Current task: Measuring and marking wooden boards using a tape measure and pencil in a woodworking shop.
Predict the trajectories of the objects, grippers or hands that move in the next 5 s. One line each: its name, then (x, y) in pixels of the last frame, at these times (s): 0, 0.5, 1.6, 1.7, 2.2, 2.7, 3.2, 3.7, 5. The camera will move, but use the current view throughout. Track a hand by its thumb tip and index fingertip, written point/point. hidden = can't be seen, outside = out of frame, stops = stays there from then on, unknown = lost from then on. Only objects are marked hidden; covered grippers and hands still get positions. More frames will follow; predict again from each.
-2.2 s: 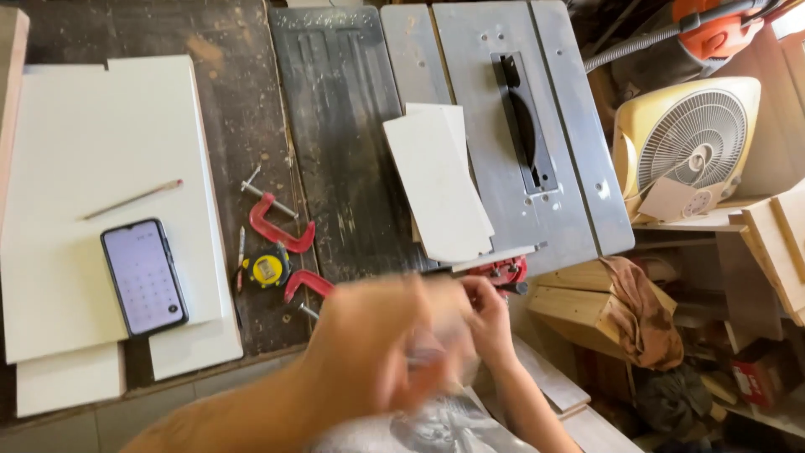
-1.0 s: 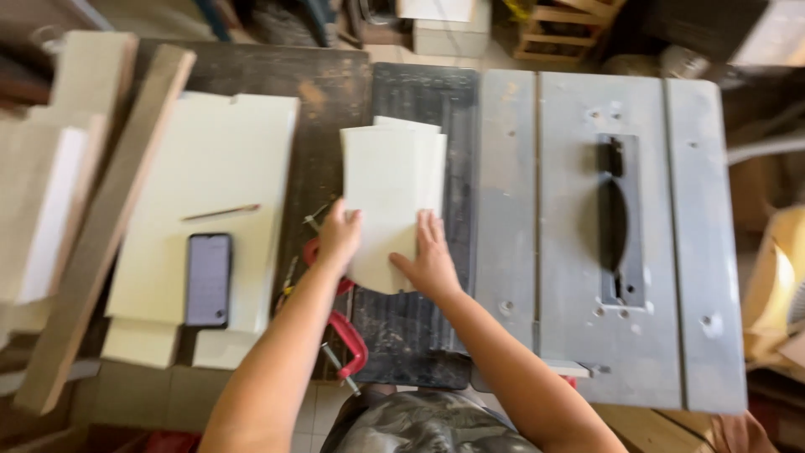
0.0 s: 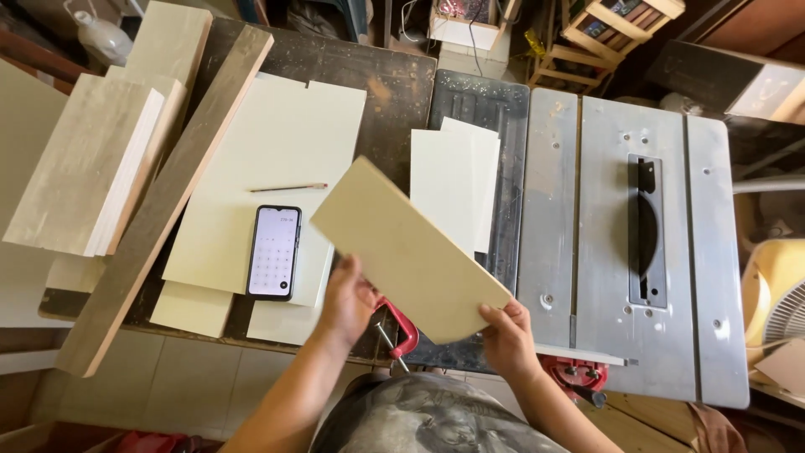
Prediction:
white board with a rounded end: (409, 252) (420, 320) (557, 308) (556, 309) (561, 312) (534, 312) (525, 310) (527, 310) (541, 311)
red miter gauge: (576, 374) (576, 374) (560, 370) (564, 370) (571, 377) stops
left hand: (350, 253)/(372, 252) (352, 298)/(358, 283) (488, 298)/(474, 285) (489, 301)/(474, 292) (489, 301)/(472, 312) (453, 307)/(451, 307) (357, 297)/(353, 296) (372, 301)/(352, 275) (397, 303)/(390, 291)
right hand: (483, 308)/(475, 292) (520, 330)/(506, 325) (599, 385)/(594, 379) (601, 384)/(596, 380) (524, 353)/(524, 307) (506, 298)/(500, 272) (498, 287)/(491, 269) (494, 304)/(495, 287) (488, 353)/(494, 289)

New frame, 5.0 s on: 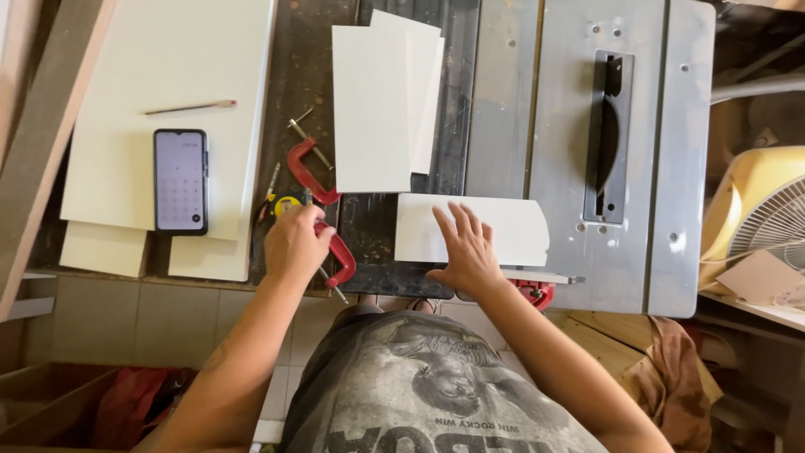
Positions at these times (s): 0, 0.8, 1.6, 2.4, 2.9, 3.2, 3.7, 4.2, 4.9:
white board with a rounded end: (472, 230) (531, 279) (540, 250) (517, 241) (537, 239) (552, 241) (545, 244) (545, 246) (548, 233)
red miter gauge: (532, 293) (532, 293) (532, 293) (524, 296) (525, 292) (525, 296) (514, 292) (509, 295) (509, 283)
left hand: (331, 233)/(323, 220) (475, 320)/(505, 212) (535, 300)/(574, 228) (526, 265)/(544, 210) (549, 268)/(561, 214) (557, 299)/(568, 231) (545, 299)/(568, 242) (544, 295)/(566, 240) (540, 284)/(564, 233)
right hand: (430, 278)/(434, 212) (496, 318)/(555, 247) (566, 286)/(565, 280) (526, 314)/(554, 291) (513, 323)/(555, 290) (511, 320)/(554, 292) (507, 309)/(544, 288) (525, 320)/(540, 308) (526, 304)/(518, 295)

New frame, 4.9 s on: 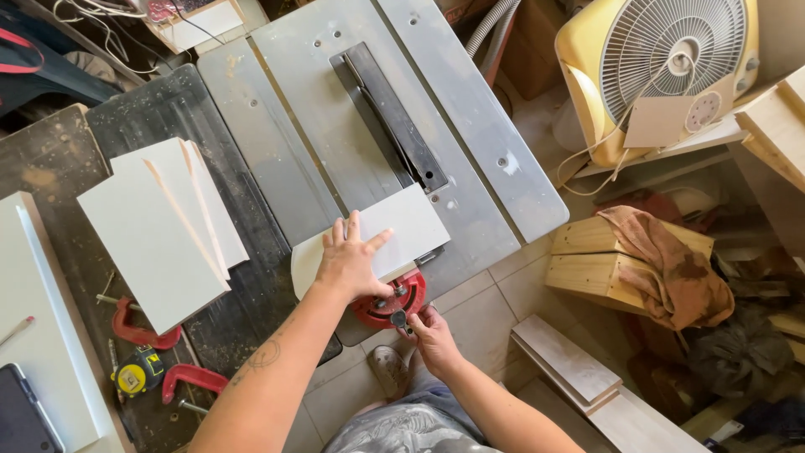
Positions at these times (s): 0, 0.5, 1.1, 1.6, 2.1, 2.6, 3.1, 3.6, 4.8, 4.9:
white board with a rounded end: (371, 243) (368, 237) (367, 237) (365, 239) (365, 236) (363, 238) (360, 237) (359, 232) (352, 221) (349, 219)
red miter gauge: (391, 301) (388, 294) (386, 297) (388, 298) (386, 296) (393, 293) (387, 294) (384, 289) (380, 276) (377, 274)
left hand: (394, 293)/(389, 231) (386, 285)/(386, 226) (386, 285)/(388, 224) (386, 286)/(387, 226) (389, 289)/(388, 226) (388, 289)/(386, 224) (386, 288)/(385, 221) (386, 282)/(385, 217) (377, 266)/(376, 206) (376, 263)/(375, 204)
right hand: (411, 312)/(407, 305) (409, 305)/(408, 308) (396, 327)/(403, 289) (389, 314)/(401, 292) (396, 317)/(408, 291) (409, 310)/(416, 310) (402, 326)/(408, 296) (399, 322)/(398, 284) (391, 304)/(395, 267) (387, 300)/(392, 263)

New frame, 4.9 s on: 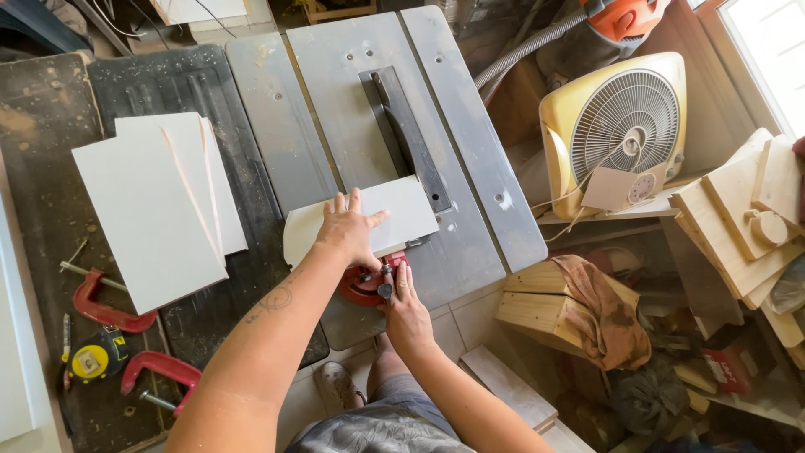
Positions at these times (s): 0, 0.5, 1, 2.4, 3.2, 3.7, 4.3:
white board with a rounded end: (360, 223) (357, 212) (353, 202) (343, 176) (353, 205) (361, 227) (353, 201)
red miter gauge: (372, 281) (370, 270) (365, 259) (354, 233) (368, 269) (371, 286) (358, 257)
left hand: (381, 269)/(385, 213) (377, 259)/(381, 204) (373, 247)/(378, 193) (361, 218)/(367, 167) (373, 255)/(376, 202) (381, 277)/(383, 222) (367, 249)/(371, 195)
right hand: (376, 308)/(387, 272) (372, 297)/(382, 262) (368, 287)/(379, 251) (358, 262)/(368, 226) (374, 293)/(383, 260) (374, 312)/(385, 279) (361, 288)/(374, 253)

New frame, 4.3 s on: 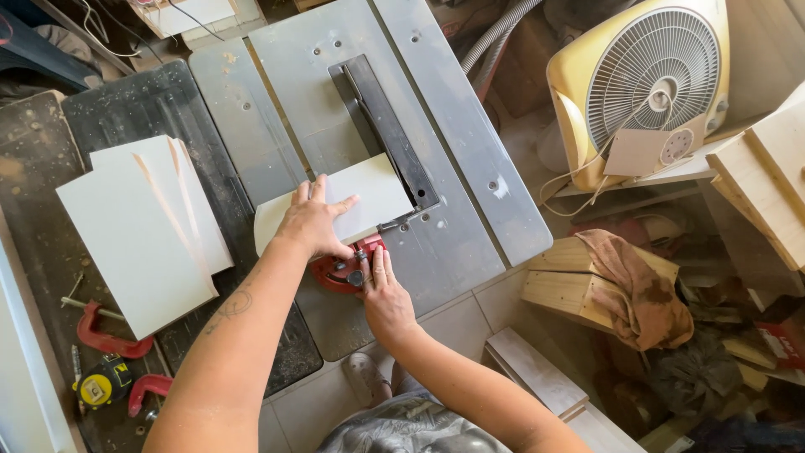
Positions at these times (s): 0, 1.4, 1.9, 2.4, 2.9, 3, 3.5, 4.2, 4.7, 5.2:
white board with a rounded end: (333, 209) (319, 177) (331, 222) (322, 257) (205, 364) (213, 398) (277, 410) (264, 360) (266, 370) (266, 368)
red miter gauge: (348, 264) (334, 235) (358, 279) (375, 299) (368, 300) stops
short pencil: (77, 371) (77, 371) (77, 371) (77, 371) (77, 371) (77, 371) (77, 371) (66, 370) (59, 369) hidden
left hand: (352, 257)/(354, 199) (340, 224)/(341, 167) (358, 274)/(349, 215) (334, 261)/(305, 225) (194, 399)/(195, 394) (207, 428)/(203, 424) (272, 430)/(270, 422) (191, 438)/(186, 438) (99, 388)/(93, 385) (98, 402)/(115, 398)
right hand: (355, 295)/(363, 260) (344, 265)/(349, 228) (374, 306)/(371, 270) (390, 326)/(388, 290) (366, 343)/(371, 348) (359, 343)/(366, 347) (349, 424)/(309, 394) (308, 400)/(257, 367) (214, 407)/(198, 388) (127, 383)/(76, 364)

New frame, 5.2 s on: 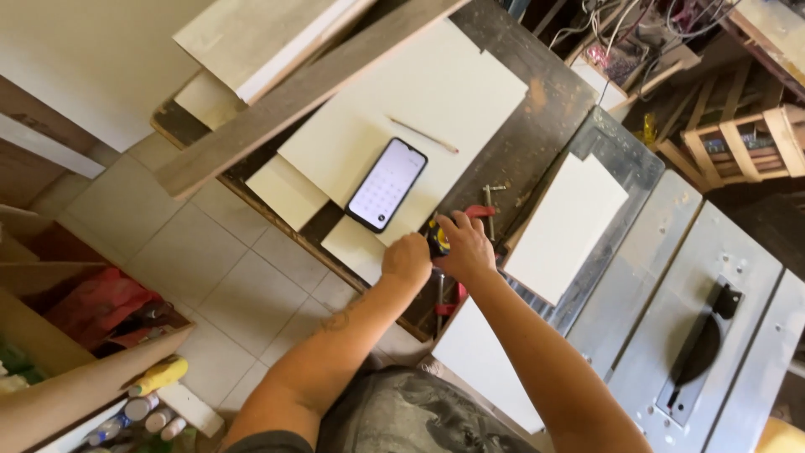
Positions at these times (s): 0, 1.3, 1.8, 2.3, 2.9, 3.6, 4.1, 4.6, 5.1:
white board with a rounded end: (488, 365) (488, 365) (488, 365) (488, 365) (488, 365) (488, 365) (488, 365) (487, 358) (465, 337)
yellow and black tape measure: (438, 238) (494, 388) (533, 426) (557, 447) (545, 424) (541, 411) (549, 398) (551, 395) (540, 398)
short pencil: hidden (495, 368) (526, 402) (474, 333) (448, 314) (448, 298) (448, 316) (443, 308) (419, 273)
left hand: (417, 253)/(418, 260) (487, 406)/(475, 386) (518, 435)/(504, 421) (476, 369)/(466, 364) (441, 309)/(441, 303) (453, 312)/(453, 289) (447, 324)/(451, 292) (441, 330)/(425, 325) (418, 293)/(402, 290)
right hand: (437, 264)/(437, 221) (476, 398)/(488, 368) (513, 446)/(523, 408) (551, 445)/(539, 434) (537, 419)/(537, 434) (530, 402)/(526, 410) (544, 389)/(537, 393) (546, 390)/(539, 391) (538, 391)/(532, 395)

